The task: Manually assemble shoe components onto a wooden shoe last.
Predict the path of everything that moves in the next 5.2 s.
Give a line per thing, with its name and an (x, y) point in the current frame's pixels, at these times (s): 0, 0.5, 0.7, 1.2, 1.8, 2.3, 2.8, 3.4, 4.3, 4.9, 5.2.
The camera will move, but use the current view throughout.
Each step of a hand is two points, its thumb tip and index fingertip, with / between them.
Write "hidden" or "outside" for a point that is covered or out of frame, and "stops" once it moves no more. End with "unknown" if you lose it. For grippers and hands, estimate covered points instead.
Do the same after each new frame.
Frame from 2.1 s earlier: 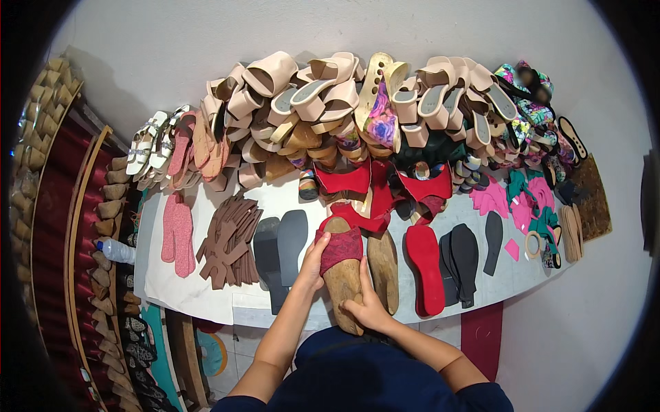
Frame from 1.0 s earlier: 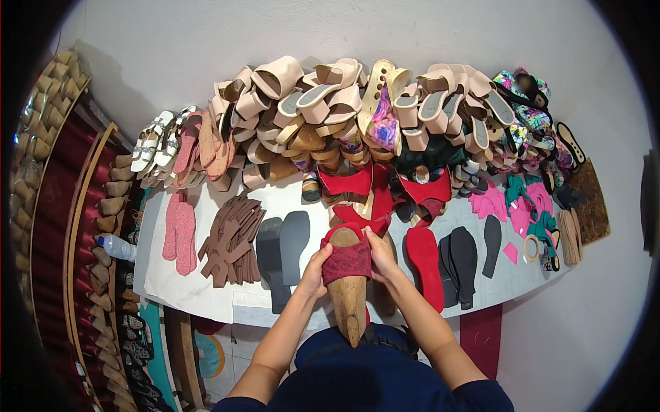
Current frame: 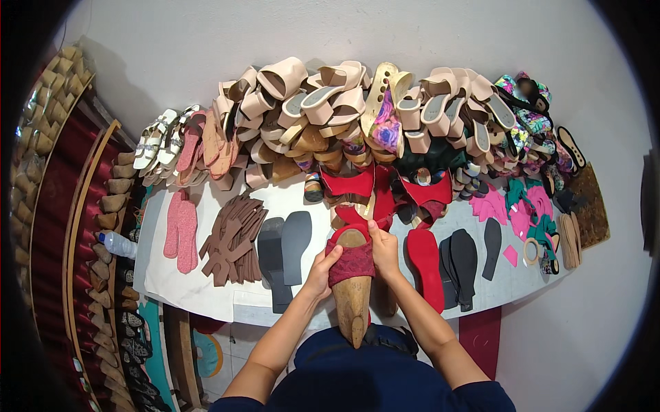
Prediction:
wooden shoe last: (352, 286) (351, 287) (349, 285) (348, 286) (346, 286) (340, 283) (339, 282) (329, 280) (315, 250) stops
red sandal with maroon strap: (351, 262) (350, 262) (347, 261) (346, 262) (346, 261) (335, 257) (332, 256) (288, 235) (263, 246) (291, 258) (293, 251)
right hand: (373, 222)/(374, 246) (379, 237)/(362, 248) (375, 250)/(356, 252) (376, 260)/(357, 262) (372, 266)/(350, 266) (349, 294)/(349, 266) (347, 288)/(348, 264) (345, 314)/(347, 273) (301, 267)/(327, 253) (310, 293)/(319, 279) (298, 303)/(305, 293)

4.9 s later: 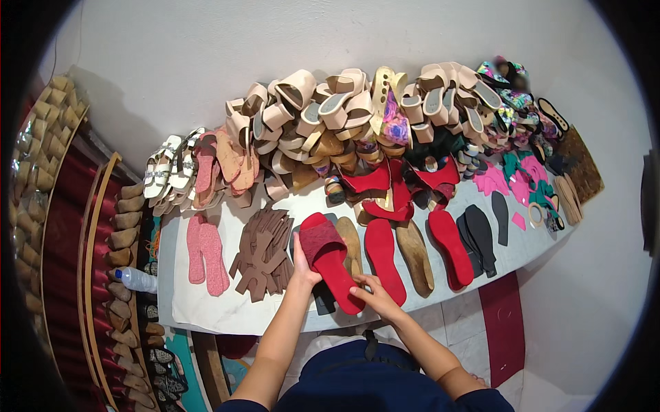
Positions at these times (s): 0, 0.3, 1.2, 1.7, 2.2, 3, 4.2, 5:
wooden shoe last: (351, 247) (351, 247) (350, 251) (350, 252) (351, 256) (349, 229) (331, 234) (331, 234)
red sandal with maroon strap: (328, 257) (329, 251) (301, 267) (290, 257) (272, 255) (261, 258) (278, 251) (275, 254)
black outsole: (322, 294) (322, 294) (322, 294) (322, 294) (322, 294) (322, 294) (280, 252) (281, 254)
left hand: (294, 232)/(331, 229) (291, 235)/(322, 231) (308, 286)/(320, 282) (300, 286)/(301, 277) (246, 255)/(292, 260) (235, 258)/(277, 260) (261, 253)/(300, 252) (268, 260)/(308, 267)
right hand: (354, 286)/(356, 273) (344, 298)/(349, 287) (325, 227)/(330, 220) (330, 203)/(333, 201) (351, 264)/(361, 246) (348, 246)/(351, 230) (299, 222)/(302, 213) (296, 220)/(301, 210)

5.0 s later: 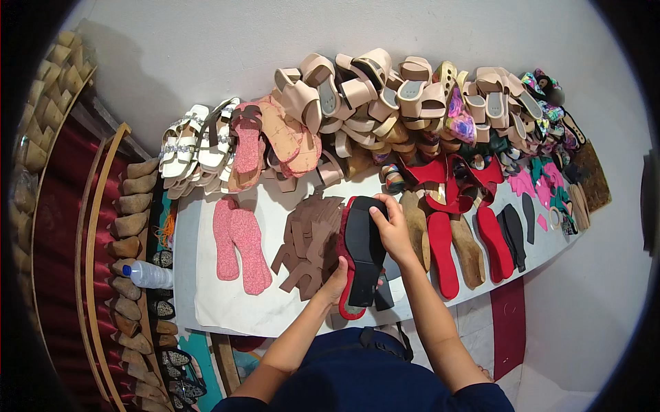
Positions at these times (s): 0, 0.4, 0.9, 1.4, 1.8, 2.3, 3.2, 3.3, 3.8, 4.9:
left hand: (340, 255)/(376, 261) (372, 280)/(376, 268) (367, 285)/(376, 272) (371, 290)/(380, 281) (367, 289)/(374, 281) (365, 281)/(374, 268) (366, 290)/(378, 274) (366, 289)/(377, 274) (368, 290)/(377, 276) (367, 265)/(350, 275)
right hand: (373, 210)/(374, 199) (369, 208)/(371, 199) (365, 201)/(360, 193) (368, 183)/(370, 204) (372, 175)/(372, 202) (364, 197)/(370, 204) (367, 196)/(367, 212) (371, 192)/(370, 213) (378, 182)/(371, 214) (372, 178)/(372, 201)

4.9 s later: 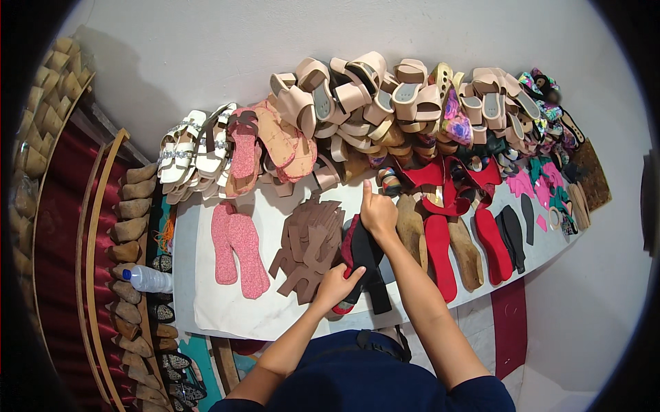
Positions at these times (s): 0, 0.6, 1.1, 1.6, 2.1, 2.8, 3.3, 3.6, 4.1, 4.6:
red sandal with maroon strap: (349, 247) (351, 240) (362, 237) (377, 234) (361, 232) (349, 241) (351, 243) (353, 243) (358, 243) (370, 248)
black outsole: (365, 252) (368, 248) (378, 246) hidden hidden (368, 246) (372, 248) (374, 248) (376, 248) hidden
left hand: (364, 269)/(346, 279) (357, 278)/(346, 267) (358, 286)/(361, 260) (365, 289)/(370, 254) (355, 280)/(346, 243) (356, 291)/(372, 267) (361, 287)/(375, 272) (363, 290)/(378, 274) (369, 293)/(376, 273) (339, 257)/(350, 258)
right hand: (367, 182)/(368, 205) (380, 177)/(376, 203) (396, 175)/(388, 200) (408, 172)/(389, 194) (387, 185)/(382, 199) (368, 198)/(374, 190) (370, 193)/(380, 192) (372, 186)/(381, 192) (374, 189)/(383, 193) (390, 198)/(378, 202)

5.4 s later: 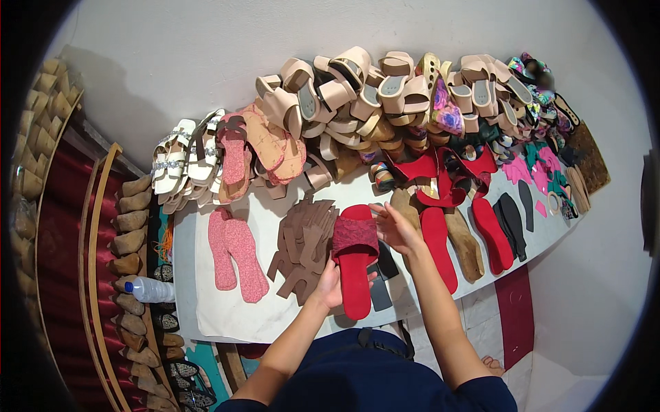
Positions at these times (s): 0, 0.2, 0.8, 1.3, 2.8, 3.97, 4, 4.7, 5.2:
red sandal with maroon strap: (355, 255) (356, 254) (350, 242) (374, 227) (344, 266) (382, 258) (383, 258) (377, 261) (379, 263)
left hand: (332, 249)/(368, 253) (330, 247)/(367, 251) (323, 240)/(366, 240) (343, 229)/(384, 223) (324, 264)/(359, 263) (361, 270)/(393, 268) (365, 273)/(393, 270) (382, 303)/(375, 287) (385, 304)/(376, 288)
right hand: (386, 203)/(367, 208) (381, 222)/(367, 217) (359, 279)/(361, 287) (389, 269)/(390, 279) (397, 293)/(412, 277) (392, 227)/(381, 232) (392, 223)/(381, 228) (387, 230)/(377, 232) (390, 231)/(380, 233)

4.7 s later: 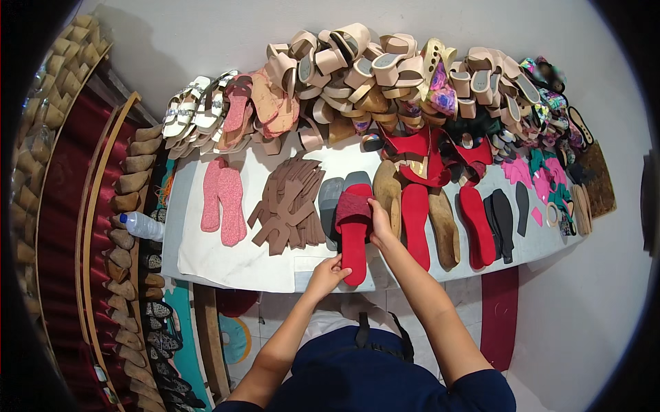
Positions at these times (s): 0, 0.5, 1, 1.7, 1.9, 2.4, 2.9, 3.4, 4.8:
red sandal with maroon strap: (354, 228) (356, 230) (355, 231) (358, 228) (356, 228) (356, 233) (356, 232) (356, 230) (249, 222)
beige block heel: hidden hidden hidden hidden hidden hidden (353, 288) (326, 275) (261, 280)
left hand: (350, 270)/(347, 254) (355, 272)/(349, 256) (352, 273)/(346, 259) (347, 280)/(344, 269) (346, 281)/(343, 271) (349, 275)/(342, 266) (354, 272)/(349, 269) (344, 277)/(329, 267) (272, 274)/(258, 274)
right hand: (369, 199)/(359, 200) (371, 201)/(362, 202) (372, 206)/(366, 207) (355, 250)/(365, 233) (355, 252)/(364, 234) (369, 263)/(377, 254) (361, 271)/(363, 264) (354, 253)/(352, 248) (248, 177)/(244, 179)

